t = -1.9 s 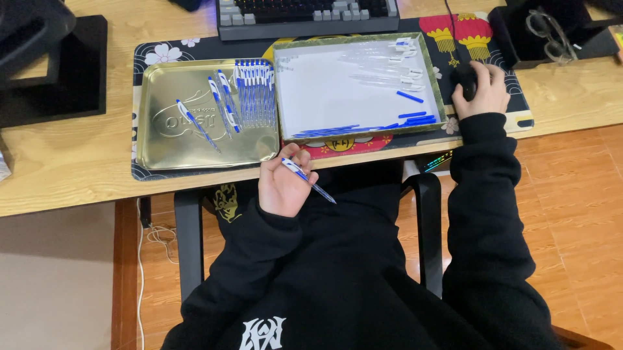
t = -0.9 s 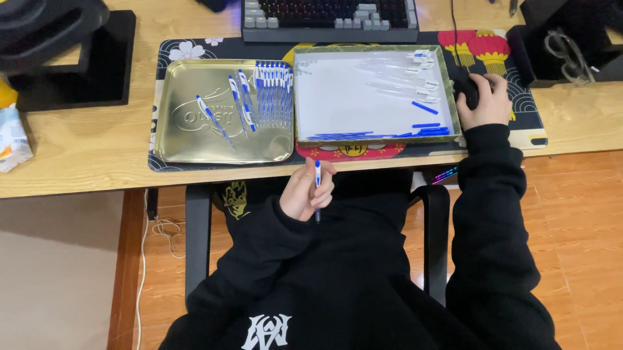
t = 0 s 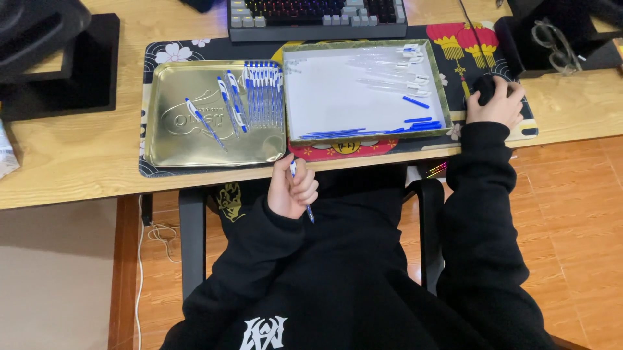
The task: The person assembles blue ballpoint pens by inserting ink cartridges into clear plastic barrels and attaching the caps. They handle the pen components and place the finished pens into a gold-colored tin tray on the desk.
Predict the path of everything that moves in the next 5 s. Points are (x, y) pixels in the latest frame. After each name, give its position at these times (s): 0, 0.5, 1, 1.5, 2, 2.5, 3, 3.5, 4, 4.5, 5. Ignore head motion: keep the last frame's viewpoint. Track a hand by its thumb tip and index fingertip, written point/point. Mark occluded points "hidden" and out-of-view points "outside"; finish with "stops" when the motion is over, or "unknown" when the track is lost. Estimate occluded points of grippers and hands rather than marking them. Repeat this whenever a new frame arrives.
blue and white ballpoint pen: (302, 190) (302, 189) (293, 175) (260, 142) (231, 114) (205, 88) (197, 79) (189, 70) (168, 72) (156, 73) (141, 76)
blue and white ballpoint pen: (205, 123) (205, 123) (205, 123) (198, 119) (221, 99) (222, 108) (220, 83) (206, 79) (195, 77) (181, 78) (147, 77)
left hand: (295, 155)/(294, 184) (296, 154)/(296, 184) (286, 150)/(304, 141) (205, 111)/(183, 110) (233, 105)/(224, 92) (215, 92)/(210, 86) (223, 83)/(213, 81) (204, 82)/(195, 86) (196, 87)/(192, 95) (181, 84)/(171, 87) (159, 65)/(151, 69)

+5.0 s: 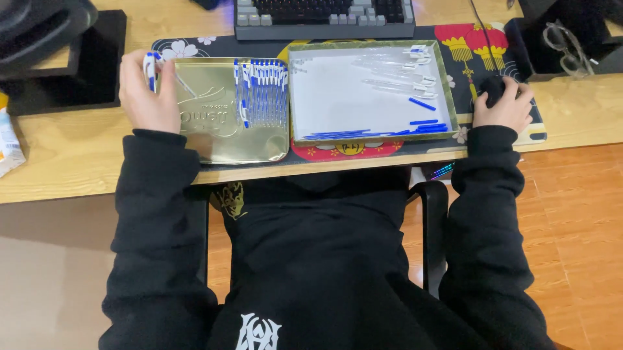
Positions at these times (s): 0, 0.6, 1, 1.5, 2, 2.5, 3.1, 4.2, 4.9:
black computer mouse: (493, 91) (491, 92) (491, 92) (491, 92) (499, 90) (498, 104) stops
blue and white ballpoint pen: (150, 72) (218, 97) (221, 100) (216, 76) (226, 91) (225, 96) stops
blue and white ballpoint pen: (156, 74) (220, 95) (230, 109) (235, 102) stops
clear pen barrel with white clip: hidden hidden hidden hidden (405, 93) (393, 87) (376, 75) (320, 185) (302, 180)
left hand: (168, 62)/(159, 66) (217, 107)/(215, 104) (228, 98)/(221, 92) (217, 79)/(216, 82) (223, 79)/(225, 74) (214, 67)/(219, 63) (312, 104)/(315, 89) (312, 185)/(313, 177) (302, 163)/(309, 171)
right hand: (488, 94)/(503, 82) (487, 95)/(502, 82) (488, 95)/(502, 82) (487, 95)/(502, 81) (496, 76)/(514, 67) (402, 93)/(405, 85) (375, 75)/(378, 69) (306, 78)/(309, 73) (331, 88)/(339, 86)

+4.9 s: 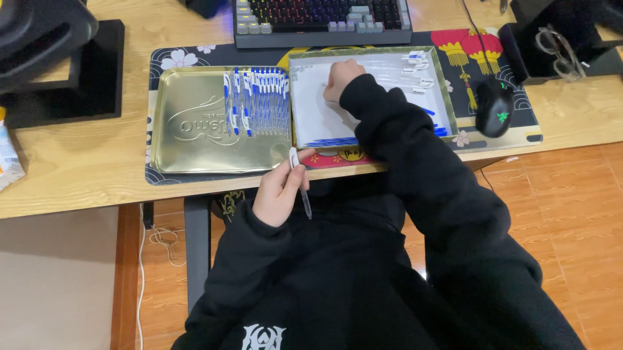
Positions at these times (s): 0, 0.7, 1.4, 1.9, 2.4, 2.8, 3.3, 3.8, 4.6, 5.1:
clear pen barrel with white clip: (301, 183) (318, 177) (320, 176) (309, 171) (310, 172) (311, 172) (309, 171) (309, 173) (305, 168) (302, 171)
thin blue ink cartridge: hidden hidden hidden hidden hidden hidden hidden (363, 131) (368, 119) (349, 153)
left hand: (301, 166)/(307, 174) (328, 177)/(333, 161) (331, 178)/(330, 168) (322, 173)/(322, 163) (322, 173)/(321, 164) (324, 173)/(322, 164) (323, 172)/(321, 163) (321, 173)/(320, 164) (314, 166)/(320, 150) (315, 167)/(321, 154)
right hand: (326, 90)/(334, 89) (341, 166)/(336, 166) (339, 177)/(338, 162) (408, 134)/(409, 125) (410, 133)/(413, 127) (423, 115)/(426, 110) (400, 114)/(405, 113) (405, 133)/(406, 125) (392, 120)/(394, 120) (378, 141)/(374, 140)

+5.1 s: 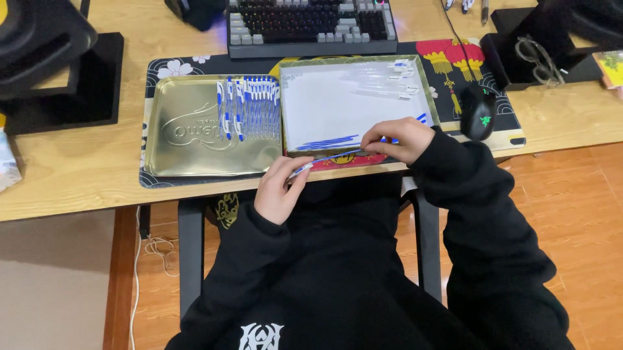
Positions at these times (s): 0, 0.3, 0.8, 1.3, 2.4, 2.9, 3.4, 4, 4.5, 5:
clear pen barrel with white clip: (294, 174) (295, 175) (302, 179) (301, 175) (297, 176) (295, 176) (285, 170) (275, 157) (274, 182) (273, 184)
thin blue ink cartridge: (338, 156) (337, 157) (324, 171) hidden hidden hidden hidden hidden hidden hidden
left hand: (307, 171)/(312, 158) (307, 172)/(315, 159) (314, 178)/(318, 159) (314, 174)/(309, 150) (306, 174)/(314, 161) (305, 173)/(313, 161) (297, 166)/(299, 151) (252, 151)/(245, 145) (269, 156)/(267, 146) (274, 159)/(275, 149)
right hand: (367, 146)/(364, 145) (369, 145)/(365, 144) (347, 160)/(345, 151) unknown

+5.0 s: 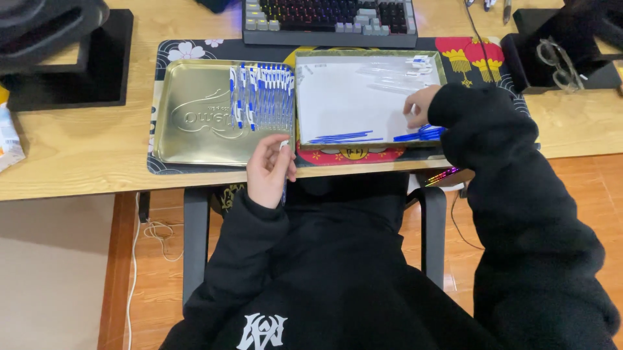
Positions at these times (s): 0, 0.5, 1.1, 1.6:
clear pen barrel with white clip: (284, 173) (294, 164) (316, 180) (323, 181)
blue plastic pen cap: (431, 129) (425, 129) (391, 141) (362, 185)
left hand: (287, 148)/(288, 137) (299, 153)/(302, 143) (337, 176)/(339, 171) (341, 178)/(342, 173)
right hand: (407, 125)/(407, 113) (429, 134)/(428, 124) (387, 144)/(391, 118) (352, 185)/(353, 172)

